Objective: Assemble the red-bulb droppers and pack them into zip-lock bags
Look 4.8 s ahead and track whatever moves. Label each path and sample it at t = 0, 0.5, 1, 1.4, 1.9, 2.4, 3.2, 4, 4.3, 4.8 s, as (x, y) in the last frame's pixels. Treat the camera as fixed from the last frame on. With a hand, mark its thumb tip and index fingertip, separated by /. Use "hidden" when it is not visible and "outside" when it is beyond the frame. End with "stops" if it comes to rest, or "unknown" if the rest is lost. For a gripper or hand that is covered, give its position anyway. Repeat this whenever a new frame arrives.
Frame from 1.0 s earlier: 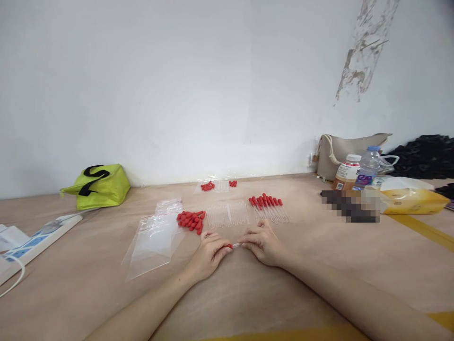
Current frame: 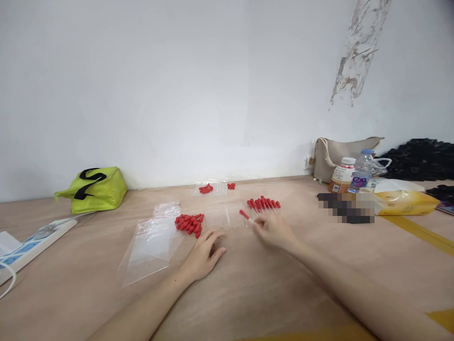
red rubber bulb: hidden hidden hidden hidden hidden (200, 228) (225, 242) (227, 245) (228, 251) (231, 253)
clear glass dropper tube: hidden hidden hidden hidden (251, 232) (248, 234) (244, 238) (239, 244) (240, 250) (240, 251)
left hand: (224, 247)/(228, 236) (225, 248)/(229, 246) (225, 248)/(229, 245) (225, 249)/(229, 246) (200, 228)/(195, 230) (202, 229)/(201, 231) (228, 242)/(227, 245) (231, 246)/(231, 254) (234, 251)/(233, 260) (235, 254)/(236, 258)
right hand: (256, 222)/(258, 229) (258, 205)/(262, 213) (246, 212)/(251, 215) (247, 210)/(249, 212) (255, 233)/(256, 234) (254, 235)/(256, 238) (249, 241)/(247, 242) (246, 246)/(241, 247) (246, 248)/(244, 251) (242, 249)/(244, 255)

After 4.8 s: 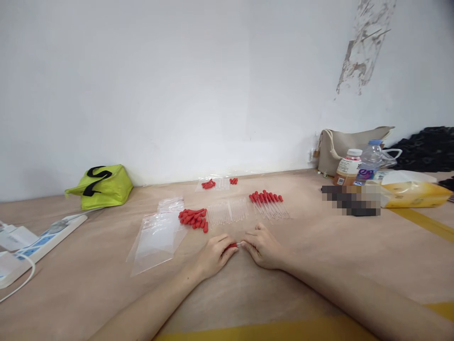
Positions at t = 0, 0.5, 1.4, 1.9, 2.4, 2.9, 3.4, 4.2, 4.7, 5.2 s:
red rubber bulb: (232, 246) (266, 199) hidden hidden hidden hidden hidden hidden hidden hidden
red rubber bulb: hidden hidden hidden (210, 227) (211, 226) (226, 244) (226, 237) (228, 245) (227, 248) (256, 203)
clear glass dropper tube: hidden hidden hidden hidden hidden (247, 233) (241, 236) (241, 244) (241, 246) (264, 211)
left hand: (236, 247)/(238, 250) (225, 243)/(226, 245) (222, 242)/(224, 240) (211, 230)/(203, 231) (209, 229)/(208, 226) (224, 247)/(231, 240) (229, 238)/(231, 241) (232, 246)/(233, 249) (235, 249)/(238, 251) (222, 241)/(224, 225)
right hand: (243, 242)/(245, 248) (268, 207)/(270, 214) (251, 204)/(254, 210) (249, 208)/(250, 207) (250, 213)/(251, 215) (256, 234)/(249, 235) (249, 238)/(246, 240) (249, 242)/(245, 247) (246, 245)/(246, 252) (267, 210)/(264, 214)

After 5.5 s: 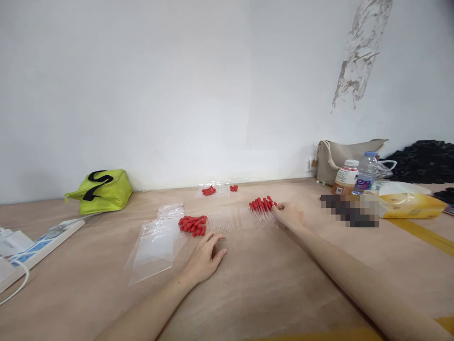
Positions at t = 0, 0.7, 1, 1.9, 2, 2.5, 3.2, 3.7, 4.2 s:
red rubber bulb: hidden hidden hidden hidden hidden hidden (202, 222) (223, 248) (222, 243)
clear glass dropper tube: hidden hidden hidden hidden hidden (245, 211) (243, 245) (241, 247) (245, 240)
left hand: (224, 250)/(228, 240) (225, 249)/(228, 247) (226, 250)/(228, 248) (225, 249)/(228, 247) (225, 249)/(228, 248) (203, 226)/(202, 225) (203, 222)/(200, 228) (227, 253)/(228, 240) (224, 244)/(227, 240)
right hand: (275, 206)/(276, 211) (270, 211)/(270, 213) (257, 217)/(258, 223) (254, 216)/(255, 219) (254, 216)/(255, 219) (252, 216)/(254, 217) (254, 242)/(253, 246) (246, 249)/(246, 241) (249, 244)/(244, 238)

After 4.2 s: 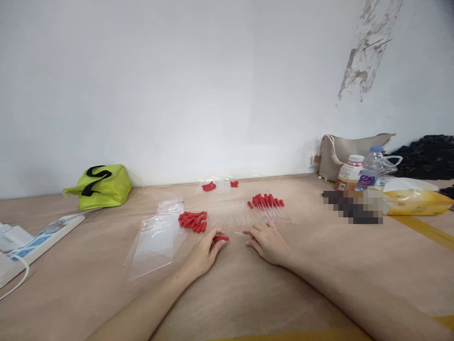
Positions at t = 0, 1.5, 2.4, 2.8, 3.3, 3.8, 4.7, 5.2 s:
red rubber bulb: (222, 239) (227, 245) (226, 246) (250, 204) hidden hidden hidden hidden
clear glass dropper tube: (245, 236) (240, 244) (239, 247) (257, 211) hidden hidden hidden hidden
clear glass dropper tube: hidden hidden hidden hidden hidden hidden (245, 235) (245, 245)
left hand: (224, 240)/(226, 236) (230, 247)/(233, 249) (229, 246)/(233, 244) (225, 247)/(229, 236) (226, 247)/(230, 243) (226, 247)/(230, 245) (194, 214)/(191, 215) (208, 213)/(203, 213)
right hand: (249, 239)/(244, 234) (245, 242)/(248, 245) (246, 248)/(246, 250) (256, 210)/(260, 220) (253, 208)/(260, 214) (251, 208)/(254, 213) (255, 236)/(257, 236) (255, 245)/(257, 244)

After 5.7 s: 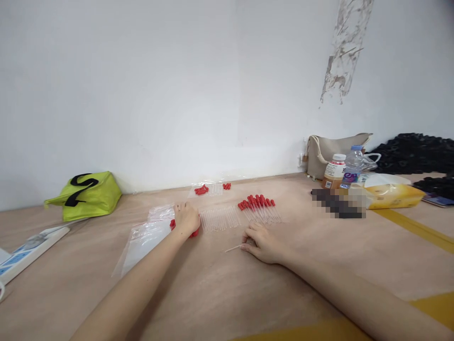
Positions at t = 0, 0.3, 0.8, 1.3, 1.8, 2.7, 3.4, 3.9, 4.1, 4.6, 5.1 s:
red rubber bulb: hidden (212, 228) (220, 245) (217, 242) (221, 248) (237, 207) hidden hidden hidden hidden hidden
clear glass dropper tube: (236, 247) (238, 245) (234, 241) (233, 241) (233, 245) (246, 216) hidden hidden hidden hidden hidden
left hand: (199, 215)/(195, 215) (209, 231)/(210, 233) (222, 246)/(224, 249) (219, 243)/(222, 247) (223, 249)/(226, 253) (219, 248)/(223, 238) (219, 251)/(223, 249) (219, 250)/(223, 248) (219, 250)/(224, 249) (209, 242)/(210, 243) (186, 218)/(182, 221)
right hand: (243, 247)/(245, 244) (246, 243)/(248, 244) (243, 239)/(239, 243) (241, 240)/(237, 245) (241, 243)/(237, 247) (249, 219)/(253, 227) (249, 209)/(254, 215) (239, 211)/(244, 217) (238, 213)/(241, 214) (239, 220)/(241, 220) (244, 239)/(239, 238)

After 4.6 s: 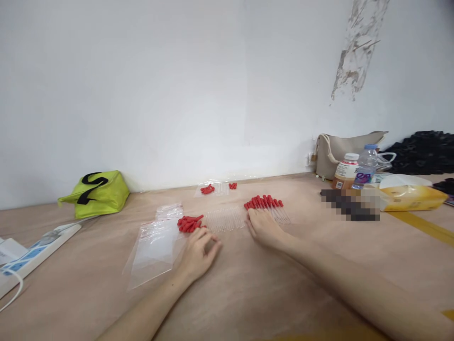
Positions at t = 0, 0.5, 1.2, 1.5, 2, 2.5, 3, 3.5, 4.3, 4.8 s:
red rubber bulb: hidden (185, 220) (227, 248) (226, 245) (224, 239) (226, 248) (226, 252) (227, 255) (242, 215) (250, 204)
clear glass dropper tube: hidden (244, 235) (246, 236) (245, 237) (240, 240) (239, 246) (241, 249) (238, 254) (249, 225) hidden
left hand: (217, 241)/(218, 242) (193, 217)/(189, 220) (226, 245)/(227, 246) (226, 245)/(229, 247) (226, 242)/(227, 242) (230, 248)/(233, 251) (232, 254)/(233, 257) (233, 256)/(234, 260) (224, 251)/(228, 242) (224, 252)/(229, 251)
right hand: (247, 220)/(249, 220) (252, 239)/(247, 238) (254, 239)/(252, 240) (252, 240)/(251, 241) (247, 245)/(245, 245) (246, 246)/(242, 249) (246, 247)/(247, 252) (241, 249)/(245, 261) (251, 225)/(251, 233) (249, 206)/(253, 213)

